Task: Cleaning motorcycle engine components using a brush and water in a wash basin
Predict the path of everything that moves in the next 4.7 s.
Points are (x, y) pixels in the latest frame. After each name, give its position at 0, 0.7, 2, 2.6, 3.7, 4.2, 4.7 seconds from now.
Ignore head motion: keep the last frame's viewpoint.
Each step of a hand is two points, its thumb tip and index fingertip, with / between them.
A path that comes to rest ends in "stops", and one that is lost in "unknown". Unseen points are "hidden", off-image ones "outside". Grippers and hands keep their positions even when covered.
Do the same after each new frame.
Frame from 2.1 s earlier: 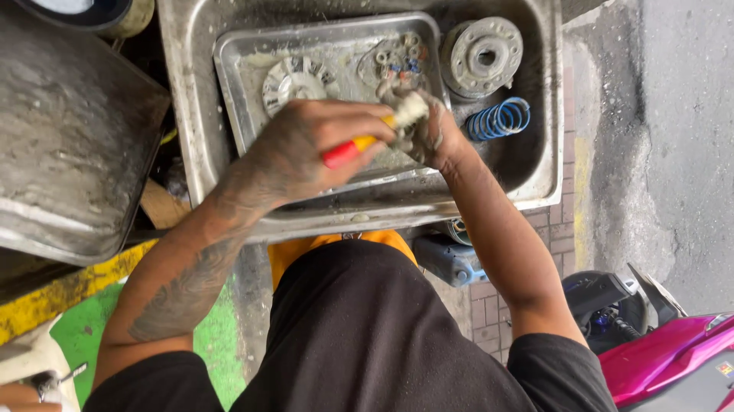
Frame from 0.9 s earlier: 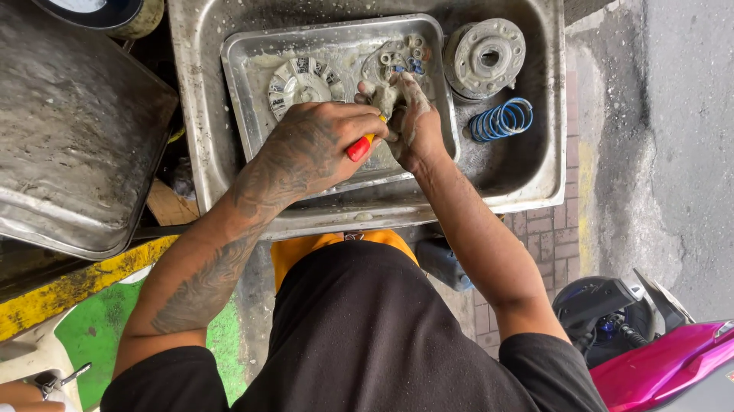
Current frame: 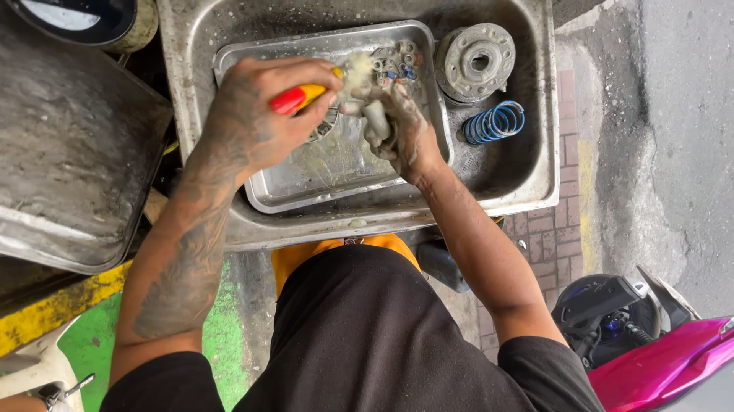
red and yellow handled brush: (319, 87) (351, 134) (239, 116) (244, 115) (300, 125) (297, 131) (233, 102)
small metal sleeve: (376, 119) (382, 115) (322, 122) (306, 85) (330, 113) (334, 104) (322, 87)
left hand: (343, 107)/(346, 92) (356, 141)/(365, 127) (266, 131)/(267, 117) (261, 124)/(263, 115) (309, 142)/(315, 130) (304, 138)/(307, 128) (244, 105)/(244, 103)
right hand: (399, 85)/(366, 93) (363, 139)/(371, 85) (322, 100)/(302, 101) (307, 69)/(291, 77) (357, 60)/(310, 92) (349, 73)/(309, 80) (325, 86)/(316, 87)

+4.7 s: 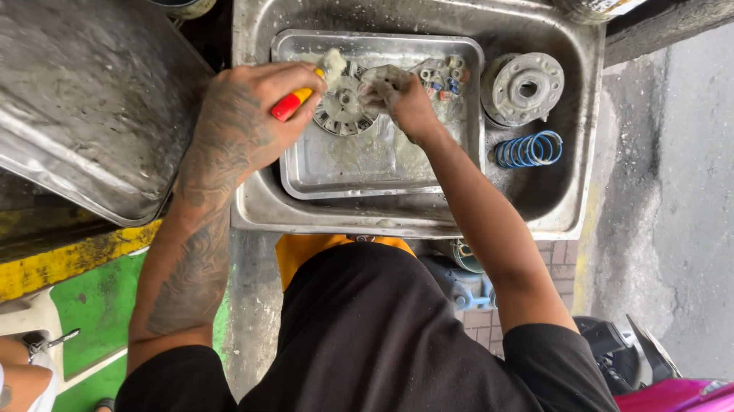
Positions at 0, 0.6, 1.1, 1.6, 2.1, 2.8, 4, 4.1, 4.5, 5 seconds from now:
red and yellow handled brush: (307, 89) (285, 103) (321, 100) outside outside hidden outside stops
small metal sleeve: (376, 89) (374, 100) (372, 110) (348, 93) (343, 86) stops
round metal plate with holes: (526, 88) (526, 88) (526, 88) (526, 88) (534, 87) (460, 101) (350, 143) stops
curved clutch shoes: hidden hidden hidden hidden hidden (531, 85) (535, 69) (530, 65) (387, 150) (390, 157)
left hand: (317, 94)/(318, 91) (297, 109)/(305, 102) (326, 110)/(332, 109) outside outside (302, 213)/(291, 178) (304, 195)/(295, 175) (304, 194)/(295, 174) (306, 193)/(294, 170) (305, 190)/(295, 168)
right hand: (377, 89)/(368, 88) (321, 90)/(326, 59) (389, 87)/(373, 80) (352, 114)/(360, 75) (489, 133)/(517, 80) (451, 140)/(453, 55) (521, 105)/(525, 41) (520, 102)/(529, 35) (389, 179)/(385, 124) (499, 119)/(516, 47)

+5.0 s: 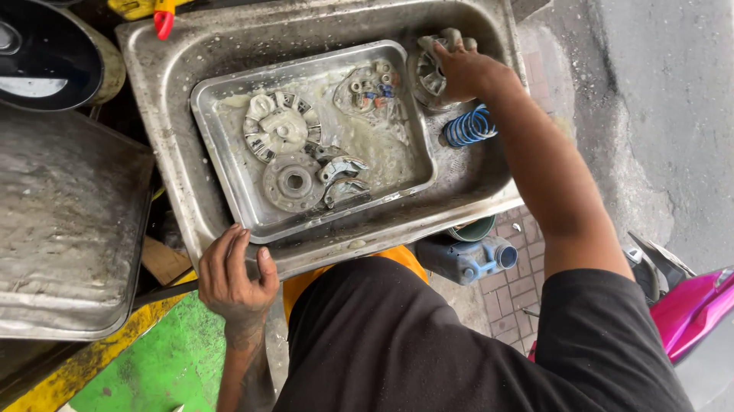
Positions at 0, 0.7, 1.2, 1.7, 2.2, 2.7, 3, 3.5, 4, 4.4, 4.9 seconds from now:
ribbed variator pulley: (442, 66) (383, 114) (367, 130) stops
dark notched metal plate: hidden (440, 76) (414, 72) (434, 70) (402, 161) stops
round metal clutch bell: hidden (448, 70) (448, 70) (448, 70) (444, 67) (449, 68) (448, 53) (293, 120) (304, 123) stops
blue coil spring: (470, 126) (470, 126) (470, 126) (470, 126) (470, 126) (470, 126) (470, 126) (470, 126) (466, 131) (392, 117) (293, 175)
left hand: (261, 250)/(245, 231) (260, 246)/(248, 229) (258, 244)/(247, 229) (259, 242)/(248, 227) (259, 242)/(248, 226) (258, 244)/(247, 227) (256, 247)/(247, 229) (260, 247)/(250, 229) (260, 248)/(252, 230) (260, 247)/(252, 231) (286, 254)/(267, 238)
right hand: (436, 106)/(428, 33) (401, 156)/(366, 93) (406, 98)/(395, 64) (464, 57)/(450, 46) (437, 104)/(436, 111) (440, 98)/(440, 101) (447, 85)/(438, 88) (321, 151)/(314, 156) (494, 142)/(472, 102) (396, 134)/(398, 102) (273, 150)/(258, 137)

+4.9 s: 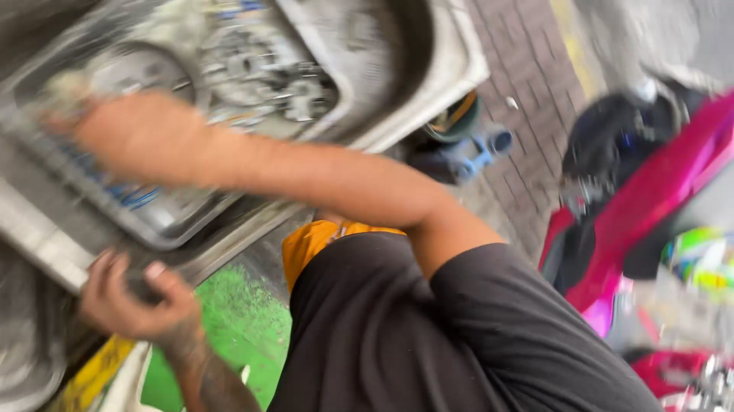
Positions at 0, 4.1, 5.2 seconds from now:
stained plastic water dipper: hidden (539, 98) (216, 166)
left hand: (147, 269)/(125, 256) (522, 129)/(521, 131) (198, 242)/(228, 238)
right hand: (111, 141)/(79, 133) (552, 182)/(551, 177) outside/(226, 4)

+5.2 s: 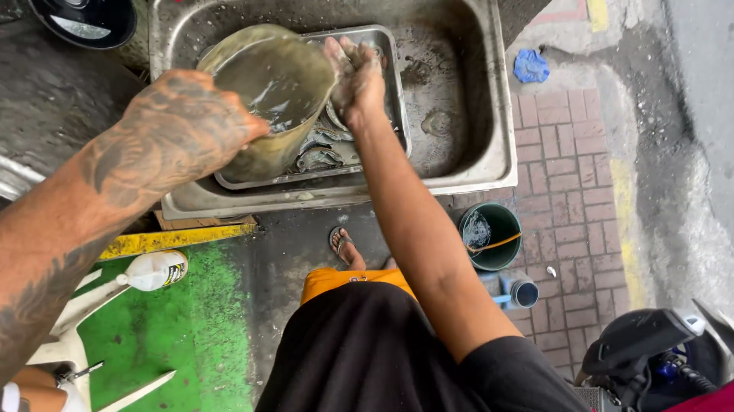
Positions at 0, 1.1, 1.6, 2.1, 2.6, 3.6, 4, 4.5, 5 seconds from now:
round metal clutch bell: (342, 112) (332, 73) (315, 76) (298, 80) (279, 85) (255, 76) stops
stained plastic water dipper: (266, 97) (236, 75) (229, 60) (170, 102) (144, 157) (163, 159) (206, 146) (265, 126) (253, 113)
left hand: (218, 135)/(239, 154) (187, 110)/(200, 115) (257, 108)/(225, 104) (203, 104)/(138, 144) (181, 152)/(113, 194) (214, 157)/(140, 192) (257, 151)/(184, 173) (311, 131)/(263, 129) (299, 96)/(244, 98)
right hand: (365, 43)/(343, 40) (331, 54)/(322, 77) (293, 49)/(277, 70) (267, 37)/(250, 65) (246, 77)/(242, 81) (250, 94)/(268, 112) (329, 134)/(319, 71) (351, 138)/(334, 84) (328, 76)/(320, 65)

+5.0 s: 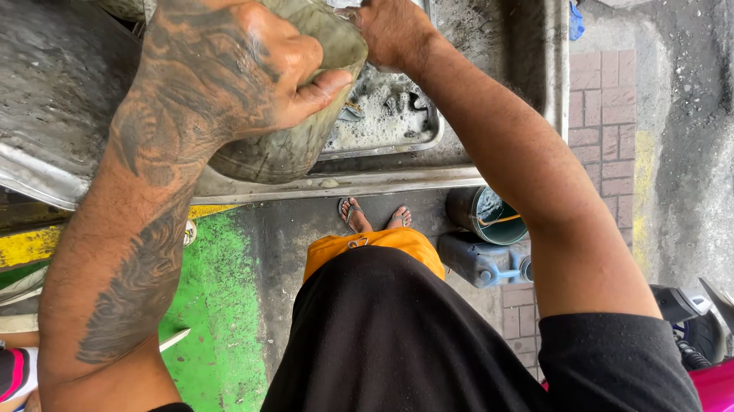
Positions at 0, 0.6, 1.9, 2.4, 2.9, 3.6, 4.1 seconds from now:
ribbed variator pulley: hidden hidden (344, 99) (396, 57) (380, 60) stops
stained plastic water dipper: (289, 94) (225, 113) (270, 109) (220, 114) (214, 157) (196, 148) (122, 105)
left hand: (343, 74)/(279, 75) (281, 114)/(212, 126) (334, 70)/(276, 54) (278, 101)/(221, 97) (280, 143)/(232, 132) (272, 121)/(236, 95) (252, 103)/(250, 134)
right hand: (359, 37)/(349, 24) (325, 47)/(273, 41) (316, 69)/(322, 57) (408, 30)/(388, 17) (276, 106)/(275, 80) (266, 68)/(271, 70) (285, 134)/(267, 106)

